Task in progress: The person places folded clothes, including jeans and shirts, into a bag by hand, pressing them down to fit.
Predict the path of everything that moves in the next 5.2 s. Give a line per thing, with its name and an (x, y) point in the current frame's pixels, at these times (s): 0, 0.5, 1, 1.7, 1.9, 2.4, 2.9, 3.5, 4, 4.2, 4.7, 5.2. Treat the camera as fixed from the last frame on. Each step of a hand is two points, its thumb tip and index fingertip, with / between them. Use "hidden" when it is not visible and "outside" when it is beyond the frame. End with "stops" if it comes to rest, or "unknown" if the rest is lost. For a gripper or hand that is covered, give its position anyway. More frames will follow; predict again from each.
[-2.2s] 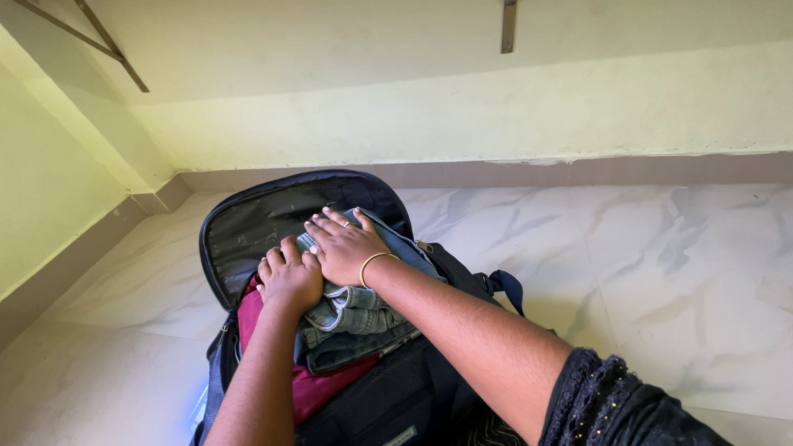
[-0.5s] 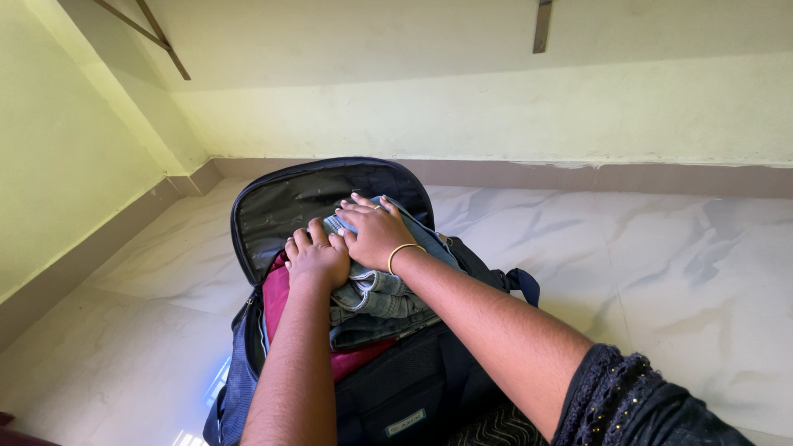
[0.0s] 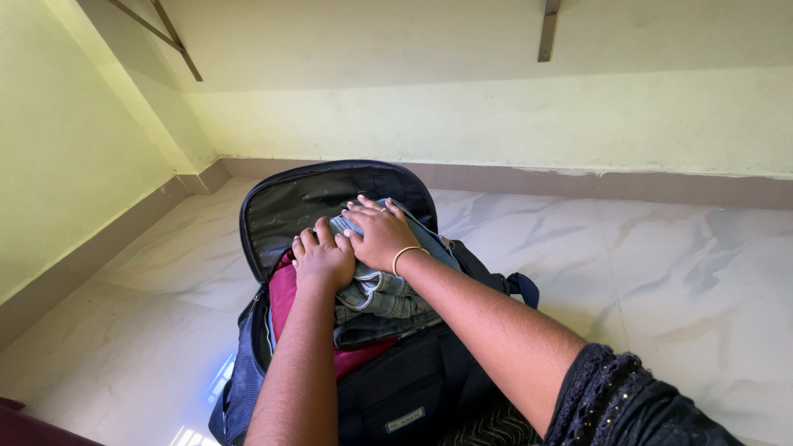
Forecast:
folded blue jeans: (388, 280) (375, 275) (376, 277) (374, 266) (373, 264) (361, 264) (357, 263) (399, 222) (507, 220) (554, 227) (624, 259) (641, 293)
left hand: (342, 235)/(321, 217) (337, 254)/(277, 261) (353, 254)/(337, 275) (341, 257)/(323, 278) (334, 253)/(320, 276) (311, 246)/(325, 264) (318, 250)/(330, 263) (373, 236)/(361, 217) (486, 223)/(463, 220) (551, 232)/(496, 235) (613, 262)/(558, 264) (627, 299)/(587, 298)
right hand: (352, 232)/(347, 215) (352, 231)/(348, 211) (351, 231)/(372, 195) (409, 228)/(426, 248) (399, 223)/(414, 239) (389, 234)/(381, 247) (378, 240)/(373, 246) (445, 180)/(424, 188) (543, 206)/(518, 206) (591, 219)/(565, 216) (652, 250)/(631, 250) (660, 292)/(650, 293)

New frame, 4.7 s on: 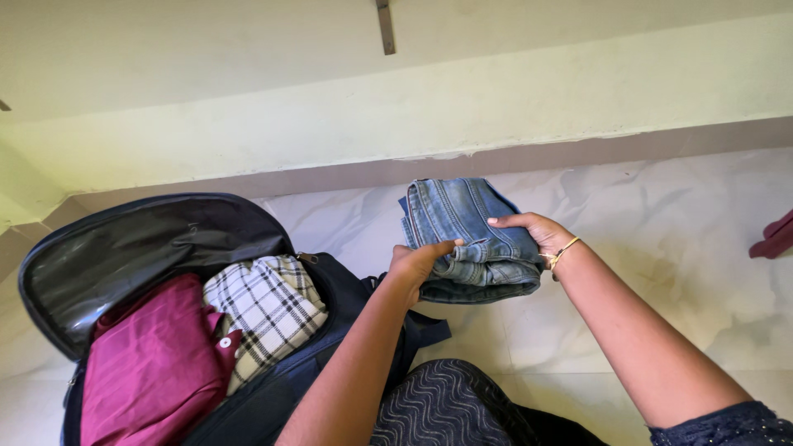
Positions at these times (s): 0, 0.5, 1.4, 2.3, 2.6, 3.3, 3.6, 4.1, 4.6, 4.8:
folded blue jeans: (468, 238) (499, 261) (518, 273) (514, 281) stops
maroon shirt: (155, 365) (155, 365) (155, 365) (155, 365) (155, 365) (155, 365) (182, 353) (200, 342) (201, 327) (200, 329)
left hand: (457, 243)/(421, 252) (485, 271)/(460, 275) (501, 338)/(497, 285) (486, 329)/(477, 302) (444, 332)/(438, 305) (188, 305)/(166, 288) (149, 355)/(111, 375) (135, 340)/(125, 369) (120, 336)/(144, 324) (114, 342)/(140, 327)
right hand: (493, 223)/(482, 224) (517, 255)/(513, 256) (502, 302)/(504, 263) (492, 300)/(505, 268) (494, 295)/(504, 264) (278, 261)/(272, 251) (174, 330)/(185, 306) (188, 315)/(223, 289) (186, 286)/(204, 285) (164, 283)/(190, 284)

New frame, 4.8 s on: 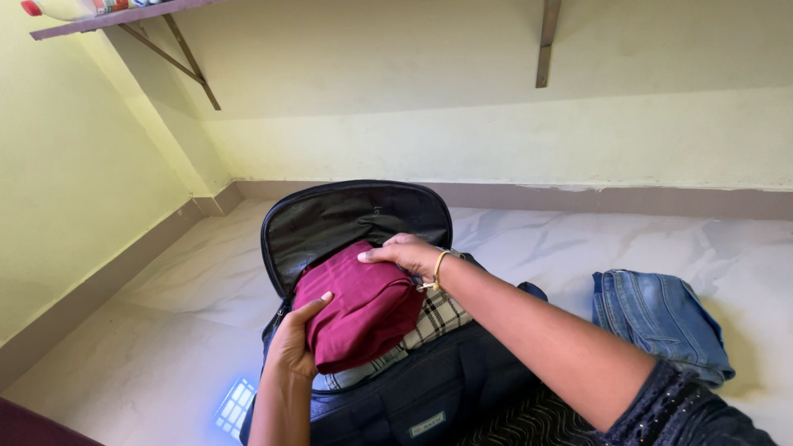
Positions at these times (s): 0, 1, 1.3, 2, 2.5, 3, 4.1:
maroon shirt: (358, 305) (402, 267) (366, 318) (360, 308) (368, 304) stops
left hand: (326, 294)/(333, 289) (322, 255)/(377, 250) (306, 305)/(327, 296) (310, 305)/(331, 293) (308, 306)/(331, 312) (319, 311)/(338, 315) (333, 308)/(350, 298)
right hand: (362, 257)/(369, 263) (382, 250)/(385, 221) (327, 335)/(316, 273) (365, 324)/(359, 293) (401, 277)/(388, 241) (405, 302)/(381, 284) (382, 270)/(386, 251)

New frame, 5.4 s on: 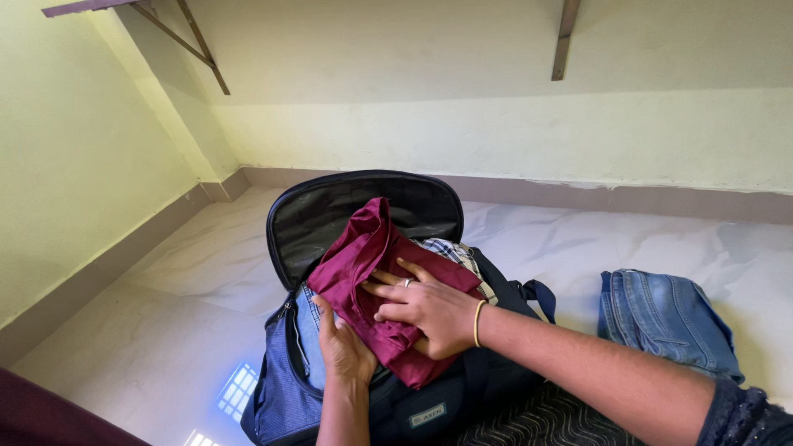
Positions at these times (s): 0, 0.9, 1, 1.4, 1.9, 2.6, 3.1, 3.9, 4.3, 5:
maroon shirt: (387, 291) (409, 296) (409, 296) (394, 291) (398, 297) (397, 294) (493, 259) (691, 303) (692, 307) (692, 326)
left hand: (321, 301)/(355, 283) (385, 316)/(368, 288) (385, 315)/(365, 287) (376, 306)/(369, 289) (375, 302)/(364, 287) (351, 287)/(362, 281) (459, 249)/(448, 234) (657, 293)/(617, 280) (664, 305)/(626, 270) (644, 340)/(629, 316)
right hand: (415, 347)/(381, 321) (332, 294)/(328, 277) (332, 300)/(322, 286) (387, 346)/(381, 328) (451, 358)/(451, 351) (483, 280)/(477, 280) (553, 244)/(524, 239) (724, 294)/(713, 282) (717, 308)/(720, 304) (666, 323)/(691, 289)

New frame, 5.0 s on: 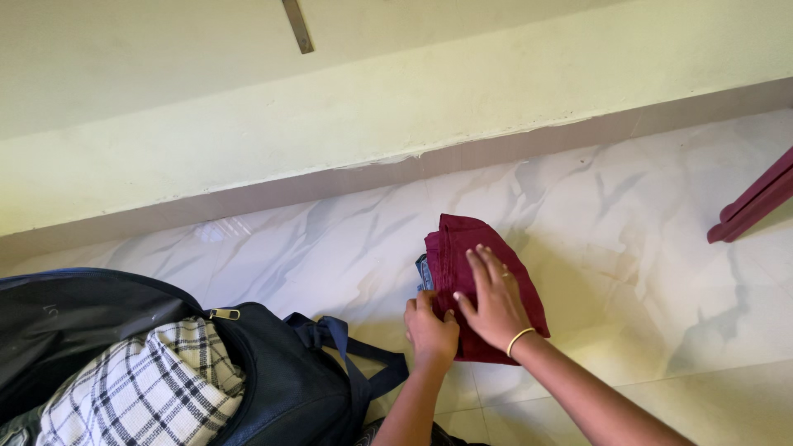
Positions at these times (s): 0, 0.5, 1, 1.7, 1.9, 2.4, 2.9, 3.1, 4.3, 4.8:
left hand: (450, 316)/(433, 295) (436, 320)/(430, 315) (437, 314)/(436, 313) (451, 333)/(451, 334) (442, 326)/(455, 331) (461, 331)/(468, 323) (451, 306)/(427, 308) (463, 317)/(439, 311) (453, 320)/(459, 267) (457, 339)/(452, 282)
right hand: (460, 295)/(473, 252) (449, 348)/(460, 287) (463, 334)/(457, 292) (474, 323)/(463, 297) (473, 341)/(460, 304) (486, 320)/(480, 289) (529, 273)/(532, 273) (540, 274)/(544, 270) (470, 282)/(465, 257) (450, 313)/(452, 268)

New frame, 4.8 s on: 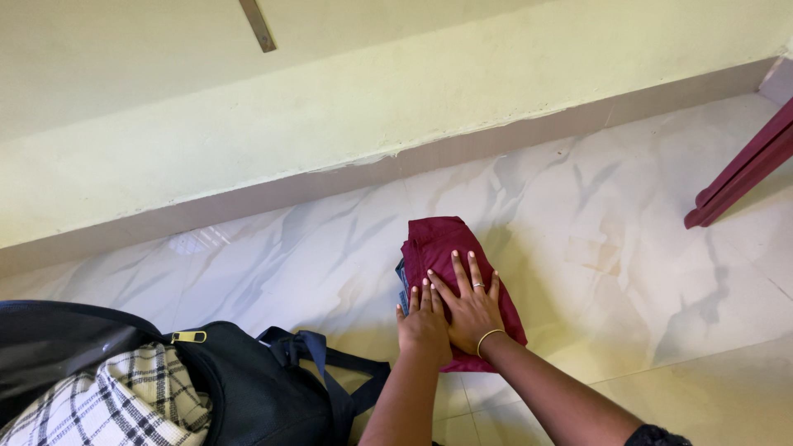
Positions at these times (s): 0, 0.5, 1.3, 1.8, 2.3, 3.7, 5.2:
folded blue jeans: (403, 282) (403, 282) (403, 282) (403, 282) (403, 282) (403, 291) (422, 304)
maroon shirt: (458, 294) (458, 292) (458, 292) (458, 292) (459, 292) (457, 284) (513, 282)
right hand: (431, 318)/(431, 271) (432, 318)/(427, 271) (434, 317)/(429, 271) (430, 309)/(428, 269) (436, 308)/(430, 275) (477, 339)/(440, 297) (535, 324)/(503, 295)

